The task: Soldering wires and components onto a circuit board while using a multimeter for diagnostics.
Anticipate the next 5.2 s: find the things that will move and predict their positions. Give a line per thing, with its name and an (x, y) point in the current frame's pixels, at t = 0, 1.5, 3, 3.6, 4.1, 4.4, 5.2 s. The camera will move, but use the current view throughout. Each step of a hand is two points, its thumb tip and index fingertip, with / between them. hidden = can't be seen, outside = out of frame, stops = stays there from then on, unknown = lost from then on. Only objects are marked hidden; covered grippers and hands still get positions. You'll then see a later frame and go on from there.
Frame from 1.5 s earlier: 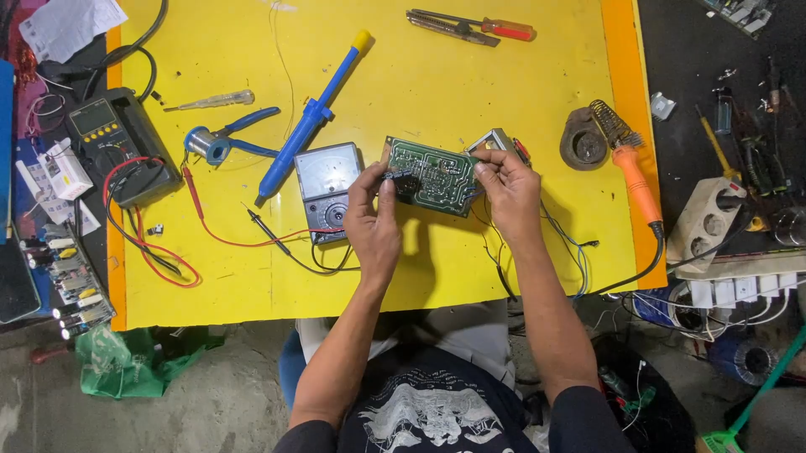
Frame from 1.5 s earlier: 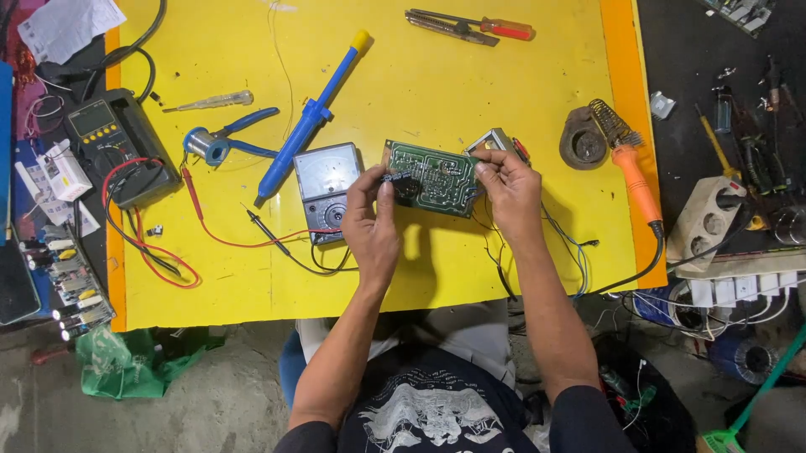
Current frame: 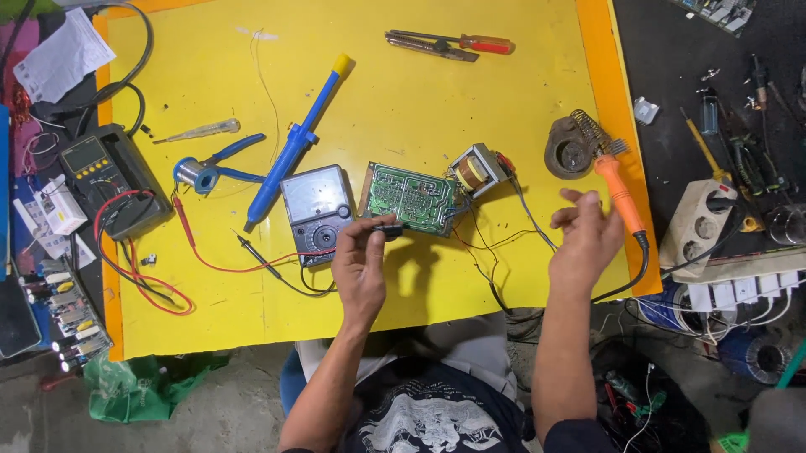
orange-handled soldering iron: (615, 184) (525, 219) (519, 211) (651, 216) (636, 195) (615, 187) (615, 187)
black cylindrical capacitor: (390, 230) hidden hidden (405, 234) (432, 247) (438, 251) (466, 203)
left hand: (377, 234)/(379, 224) (415, 239)/(419, 215) (416, 238)/(420, 214) (415, 241)/(410, 223) (442, 252)/(436, 236) (451, 255)/(447, 238) (425, 210)/(410, 178)
right hand: (593, 194)/(606, 182) (513, 213)/(515, 206) (504, 201)/(509, 195) (662, 209)/(663, 214) (644, 183)/(646, 188) (568, 203)/(569, 192) (477, 203)/(476, 198)

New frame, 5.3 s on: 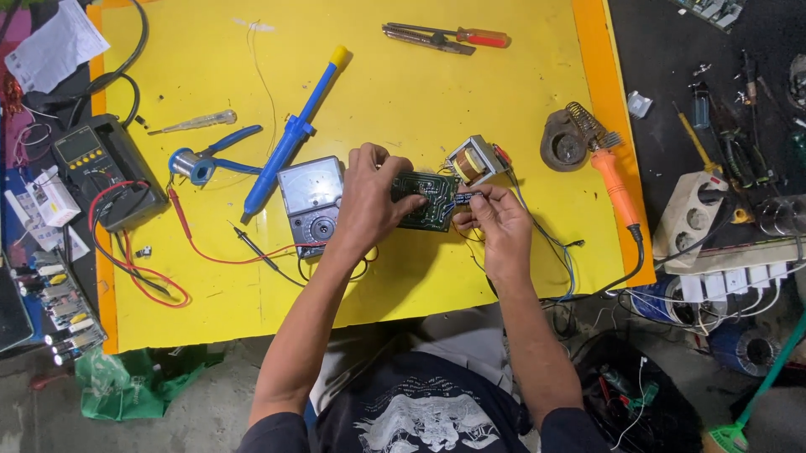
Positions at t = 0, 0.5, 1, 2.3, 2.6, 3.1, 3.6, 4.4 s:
green circuit board with finned heatsinks: (421, 201) (415, 187) (397, 177) (395, 199) stops
black cylindrical capacitor: (463, 198) (462, 195) (453, 213) (445, 217) stops
left hand: (420, 200)/(409, 174) (409, 193)/(404, 179) (399, 203)/(403, 190) (389, 215)/(369, 175) (389, 214)/(368, 172) (390, 214)/(368, 171) (389, 212)/(368, 173) (389, 210)/(372, 177)
right hand: (477, 195)/(475, 190) (476, 195)/(474, 187) (461, 214)/(461, 200) (453, 210)/(458, 203) (448, 205)/(457, 203) (442, 207)/(453, 207) (435, 214)/(444, 212) (441, 210)/(445, 205)

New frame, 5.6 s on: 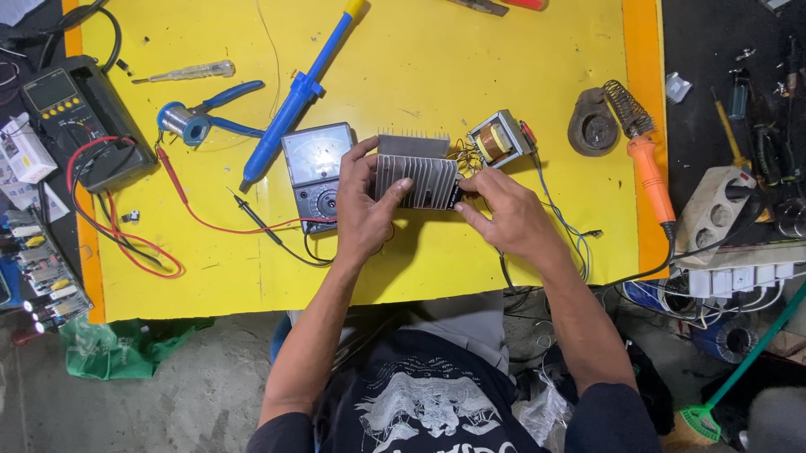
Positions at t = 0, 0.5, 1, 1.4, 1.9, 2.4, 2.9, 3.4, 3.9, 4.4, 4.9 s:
left hand: (408, 179)/(394, 157) (408, 176)/(394, 154) (429, 247)/(429, 243) (449, 217)/(452, 206) (445, 212)/(452, 212) stops

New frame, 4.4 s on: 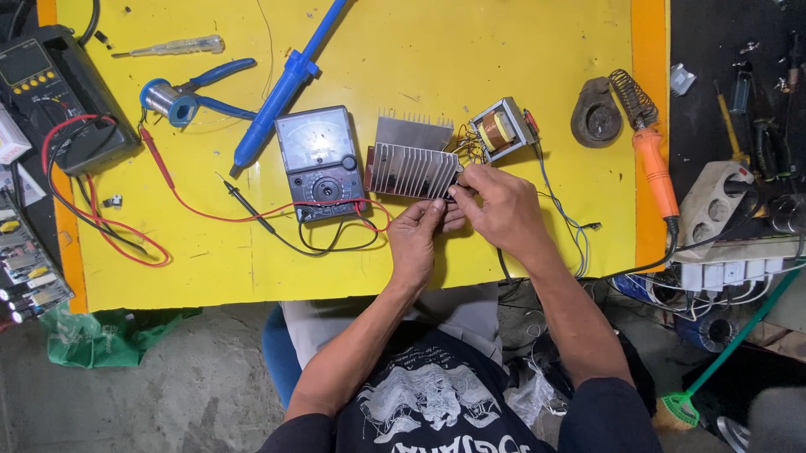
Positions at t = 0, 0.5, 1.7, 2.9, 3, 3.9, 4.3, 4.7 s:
green circuit board with finned heatsinks: (413, 164) (412, 164) (413, 164) (415, 138) (418, 138) (422, 147) (413, 152) (414, 151)
black cylindrical capacitor: (451, 193) (450, 195) (448, 197) hidden hidden (462, 173) (491, 172) (495, 178)
left hand: (439, 201)/(446, 202) (440, 202)/(447, 203) (440, 202)/(446, 201) (436, 181)/(452, 181) (442, 191)/(451, 182) (426, 170)/(452, 140) (414, 173)/(440, 154) (414, 171)/(441, 152)
right hand: (454, 190)/(461, 191) (453, 189)/(460, 193) (452, 190)/(459, 197) (451, 185)/(465, 151) (445, 185)/(465, 146) (459, 193)/(461, 172) (502, 178)/(505, 155) (505, 186)/(503, 162)

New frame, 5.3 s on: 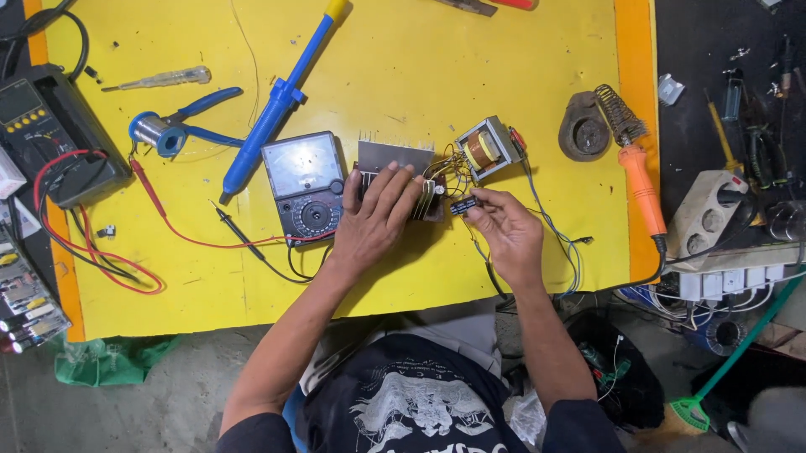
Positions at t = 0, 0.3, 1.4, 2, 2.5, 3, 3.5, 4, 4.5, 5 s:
black cylindrical capacitor: (463, 205) (448, 209) (443, 203) (440, 202) (439, 200) (440, 202) (437, 202) stops
left hand: (397, 198)/(423, 176) (385, 199)/(409, 175) (412, 202)/(406, 165) (414, 200)/(408, 164) (413, 200)/(409, 157) (415, 202)/(409, 158) (415, 202)/(410, 157) (417, 204)/(409, 154) stops
right hand: (476, 211)/(474, 193) (458, 213)/(456, 195) (457, 204)/(458, 191) (450, 203)/(454, 189) (446, 204)/(451, 191) (453, 200)/(454, 188) (442, 202)/(446, 191) (436, 199)/(441, 194) stops

